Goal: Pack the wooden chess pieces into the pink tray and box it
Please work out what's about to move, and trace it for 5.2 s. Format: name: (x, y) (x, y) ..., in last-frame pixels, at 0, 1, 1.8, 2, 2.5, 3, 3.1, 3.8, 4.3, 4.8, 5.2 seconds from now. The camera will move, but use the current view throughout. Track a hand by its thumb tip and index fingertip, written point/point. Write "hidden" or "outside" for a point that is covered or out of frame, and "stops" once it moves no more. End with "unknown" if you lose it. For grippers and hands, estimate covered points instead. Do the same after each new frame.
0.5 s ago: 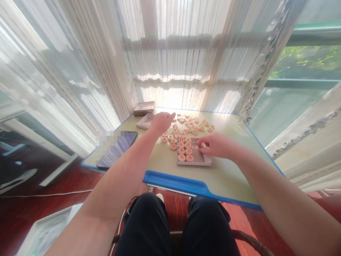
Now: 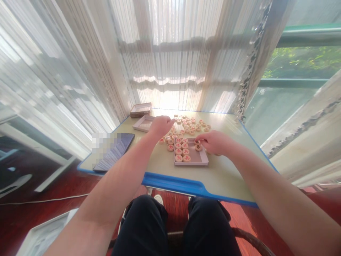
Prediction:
left hand: (175, 119)/(168, 127) (175, 120)/(169, 128) (176, 121)/(170, 128) (176, 121)/(170, 128) (175, 122)/(169, 127) (175, 124)/(174, 124) (175, 123)/(175, 126) (174, 118)/(175, 122) (181, 120)/(181, 123) (177, 125)/(177, 128) (179, 124)/(179, 118)
right hand: (202, 140)/(196, 142) (197, 141)/(196, 142) (198, 148)/(196, 147) (199, 149)/(196, 147) (205, 132)/(203, 133) (206, 128)/(206, 125) (205, 128)/(206, 125) (202, 133)/(200, 124) (201, 134)/(199, 126) (201, 133)/(202, 124) (202, 126)/(202, 121)

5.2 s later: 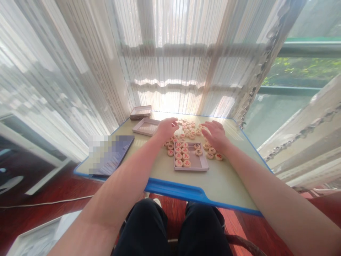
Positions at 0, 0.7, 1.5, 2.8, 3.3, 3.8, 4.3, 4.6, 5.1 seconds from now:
round wooden chess piece with black character: (177, 125) (194, 134) (197, 142) (198, 146) stops
left hand: (179, 128)/(179, 122) (193, 135)/(193, 129) (183, 125)/(183, 122) (169, 128)/(173, 124) (171, 130)/(174, 128) (163, 128)/(170, 124) (165, 127)/(171, 126) (174, 125)/(174, 130) (178, 124)/(174, 129)
right hand: (202, 131)/(201, 125) (194, 139)/(193, 130) (196, 143)/(195, 141) (209, 134)/(205, 132) (210, 129)/(207, 132) (208, 131)/(207, 133) (205, 130)/(203, 130) (188, 126)/(186, 123) (182, 125)/(181, 126)

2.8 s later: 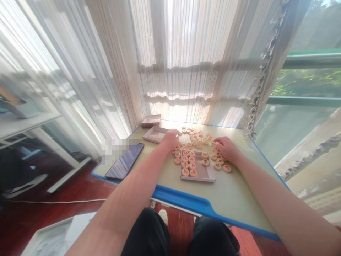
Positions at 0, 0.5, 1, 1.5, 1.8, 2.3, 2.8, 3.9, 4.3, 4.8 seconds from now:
left hand: (175, 134)/(179, 131) (177, 137)/(180, 134) (169, 135)/(177, 131) (172, 134)/(177, 133) (180, 132)/(180, 137) (184, 131)/(180, 136) (180, 127)/(180, 137) (180, 133)/(180, 134) (179, 135)/(180, 136) (179, 136)/(179, 134)
right hand: (215, 142)/(212, 139) (217, 137)/(214, 140) (214, 138)/(213, 140) (210, 138)/(209, 137) (194, 133)/(192, 131) (188, 132)/(187, 133) (184, 133)/(183, 134) (185, 138)/(184, 138) (192, 128)/(191, 128) (203, 130)/(200, 129)

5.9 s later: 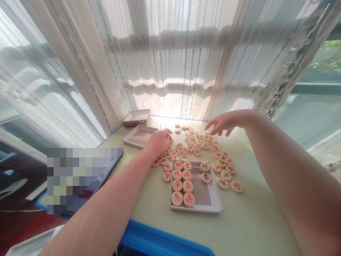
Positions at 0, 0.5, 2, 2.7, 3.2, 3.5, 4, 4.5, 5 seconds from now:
left hand: (168, 137)/(172, 134) (166, 132)/(172, 130) (177, 143)/(179, 143) (169, 145)/(171, 144) (152, 144)/(163, 142) (163, 152)/(168, 149) (171, 155)/(169, 152) (170, 152)/(170, 150) (167, 152)/(168, 150)
right hand: (209, 136)/(207, 132) (195, 119)/(189, 116) (221, 160)/(220, 161) (220, 162)/(216, 161) (219, 162)/(215, 161) (218, 163)/(215, 161) (218, 159)/(216, 158) stops

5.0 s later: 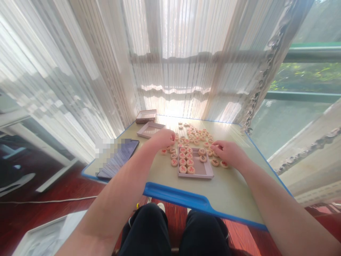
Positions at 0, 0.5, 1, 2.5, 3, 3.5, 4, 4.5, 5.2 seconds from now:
round wooden chess piece with black character: (175, 139) (185, 135) (199, 142) (203, 157) stops
left hand: (173, 143)/(174, 141) (185, 140)/(186, 135) (200, 148)/(197, 141) (194, 138)/(193, 136) (193, 136)/(192, 136) (185, 134)/(185, 134) (189, 135)/(183, 143) (189, 133)/(183, 143) (189, 134)/(185, 140)
right hand: (213, 146)/(212, 147) (208, 147)/(206, 146) (204, 148)/(202, 144) (205, 160)/(202, 160) (204, 160)/(202, 160) (221, 141)/(220, 136) (215, 138)/(215, 135) (209, 134)/(207, 132) (212, 134)/(213, 131)

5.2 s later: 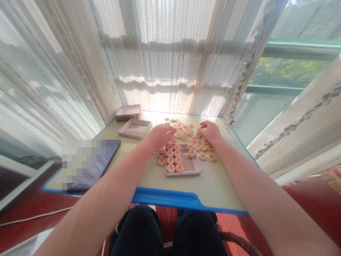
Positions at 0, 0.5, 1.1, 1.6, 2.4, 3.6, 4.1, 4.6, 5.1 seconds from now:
round wooden chess piece with black character: (200, 129) (197, 130) (206, 151) (193, 158) (192, 162) (190, 159) stops
left hand: (176, 129)/(172, 137) (185, 136)/(183, 131) (168, 135)/(169, 136) (161, 139)/(163, 136) (162, 139)/(161, 140) (162, 139)/(162, 144) (161, 138)/(161, 145) (158, 136)/(158, 142) (159, 136)/(159, 142)
right hand: (199, 129)/(200, 125) (199, 131)/(198, 126) (207, 153)/(203, 145) (192, 160)/(192, 155) (193, 162)/(192, 162) (194, 161)/(194, 162) (196, 160)/(194, 162) (194, 160)/(191, 160) (195, 159)/(192, 159)

